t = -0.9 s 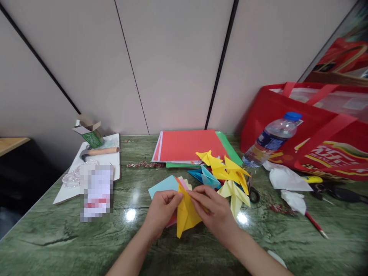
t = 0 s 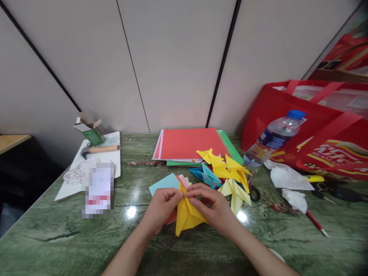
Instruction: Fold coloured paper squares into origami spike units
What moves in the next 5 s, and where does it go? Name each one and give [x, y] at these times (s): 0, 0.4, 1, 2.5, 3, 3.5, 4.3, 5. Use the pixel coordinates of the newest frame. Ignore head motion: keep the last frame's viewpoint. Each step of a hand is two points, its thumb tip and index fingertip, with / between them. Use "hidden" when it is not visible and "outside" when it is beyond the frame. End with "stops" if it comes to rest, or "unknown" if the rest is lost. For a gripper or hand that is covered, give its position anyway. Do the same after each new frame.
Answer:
yellow origami spike unit: [187, 212] [188, 213] [188, 215] [192, 226] [192, 226] [190, 219] [192, 219] [194, 224]
left hand: [187, 192]/[183, 205] [191, 195]/[185, 207] [192, 197]/[186, 207] [194, 213]/[186, 220] [196, 211]/[186, 217] [193, 203]/[186, 208] [195, 201]/[188, 205] [194, 198]/[185, 203]
right hand: [191, 198]/[185, 199] [190, 199]/[185, 198] [191, 200]/[185, 199] [191, 196]/[195, 204] [190, 198]/[190, 200] [190, 200]/[190, 199] [190, 199]/[190, 195] [189, 202]/[191, 205]

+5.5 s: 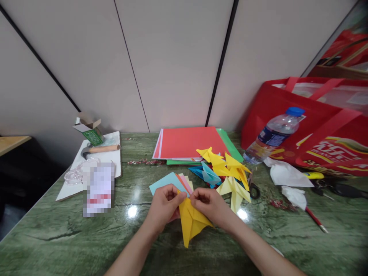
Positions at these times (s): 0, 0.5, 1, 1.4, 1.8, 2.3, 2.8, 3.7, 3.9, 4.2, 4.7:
yellow origami spike unit: [191, 220] [178, 204] [177, 204] [175, 202] [179, 212] [183, 219] [188, 207] [186, 199] [186, 199] [186, 206] [185, 209]
left hand: [190, 194]/[182, 200] [172, 182]/[166, 189] [171, 180]/[166, 188] [167, 179]/[162, 188] [179, 185]/[175, 194] [190, 196]/[189, 194] [189, 194]/[183, 198] [184, 196]/[180, 202] [184, 196]/[180, 203] [186, 197]/[182, 202] [189, 194]/[193, 191]
right hand: [192, 202]/[193, 206] [194, 201]/[194, 204] [195, 201]/[194, 204] [196, 201]/[195, 204] [193, 193]/[189, 194] [187, 207]/[187, 197] [191, 197]/[188, 188] [188, 196]/[190, 194] [188, 197]/[190, 196] [190, 191]/[190, 193] [190, 192]/[193, 194]

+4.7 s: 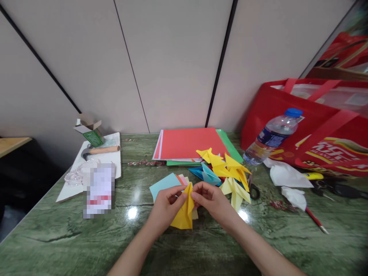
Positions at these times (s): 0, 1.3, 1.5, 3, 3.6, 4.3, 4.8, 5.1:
yellow origami spike unit: [185, 210] [187, 208] [190, 211] [185, 208] [182, 202] [187, 195] [187, 190] [187, 190]
left hand: [189, 195]/[193, 192] [186, 192]/[183, 185] [188, 194]/[186, 192] [191, 197]/[189, 207] [191, 196]/[190, 204] [189, 196]/[192, 204] [194, 203]/[192, 191] [193, 199]/[191, 190]
right hand: [190, 193]/[193, 195] [189, 199]/[190, 196] [190, 199]/[190, 195] [190, 197]/[186, 196] [188, 206]/[189, 199] [190, 202]/[197, 198] [194, 192]/[200, 188] [193, 194]/[192, 187]

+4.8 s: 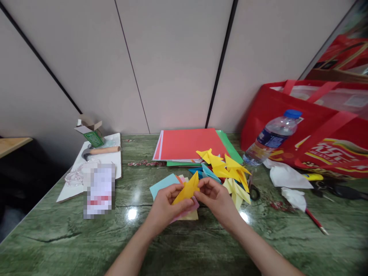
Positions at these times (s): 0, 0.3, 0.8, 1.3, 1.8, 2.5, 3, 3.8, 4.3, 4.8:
yellow origami spike unit: [187, 190] [187, 191] [189, 191] [188, 191] [187, 193] [186, 190] [188, 188] [189, 205] [184, 203] [182, 205]
left hand: [195, 203]/[192, 191] [193, 199]/[191, 191] [183, 186]/[193, 193] [193, 199]/[195, 198] [196, 204]/[192, 202] [193, 199]/[189, 198] [192, 202]/[196, 187] [191, 197]/[193, 188] [185, 193]/[187, 186] [184, 191]/[185, 185]
right hand: [194, 193]/[200, 189] [193, 194]/[192, 188] [194, 192]/[196, 190] [193, 193]/[193, 189] [191, 199]/[190, 193] [193, 196]/[191, 189] [200, 186]/[196, 183] [192, 208]/[184, 193] [194, 195]/[189, 190] [195, 200]/[185, 195]

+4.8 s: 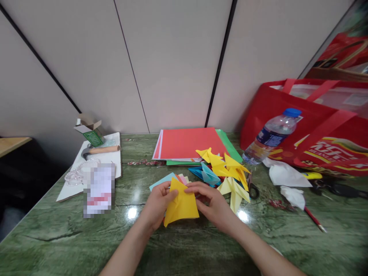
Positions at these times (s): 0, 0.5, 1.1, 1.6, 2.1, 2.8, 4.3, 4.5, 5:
yellow origami spike unit: [181, 203] [182, 203] [180, 199] [182, 199] [187, 209] [187, 213] [189, 194] [185, 196] [186, 189]
left hand: [183, 189]/[185, 184] [195, 200]/[193, 194] [189, 195]/[192, 191] [188, 193]/[192, 195] [189, 196]/[186, 191] [187, 195]/[182, 186] [189, 200]/[196, 201] [192, 202]/[195, 191] [189, 193]/[187, 192]
right hand: [194, 199]/[184, 194] [191, 197]/[191, 192] [197, 189]/[187, 185] [194, 198]/[187, 183] [193, 197]/[185, 183] [190, 205]/[183, 190] [192, 189]/[186, 187] [191, 192]/[188, 187] [191, 194]/[193, 188]

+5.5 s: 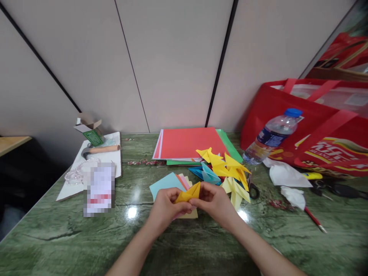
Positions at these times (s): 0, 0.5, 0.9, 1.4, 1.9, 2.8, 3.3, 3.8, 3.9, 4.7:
yellow origami spike unit: [189, 194] [194, 201] [197, 209] [185, 192] [228, 165] [234, 168] stops
light blue paper square: [166, 183] [166, 183] [166, 183] [166, 183] [171, 188] [170, 177] [183, 186] [188, 188] [189, 190] [189, 194]
left hand: [197, 206]/[189, 204] [199, 210]/[193, 212] [200, 220]/[199, 222] [195, 201]/[187, 197] [178, 204]/[177, 183] [164, 182]/[165, 178] [172, 182]/[170, 175] [179, 186]/[182, 181] [180, 185]/[185, 183] [183, 188]/[182, 183]
right hand: [188, 202]/[191, 195] [187, 207]/[188, 206] [189, 196]/[196, 209] [189, 196]/[193, 202] [223, 171]/[221, 163] [192, 194]/[192, 171] [193, 195]/[196, 171] [194, 190]/[197, 193] [196, 188]/[199, 191] [195, 190]/[195, 184]

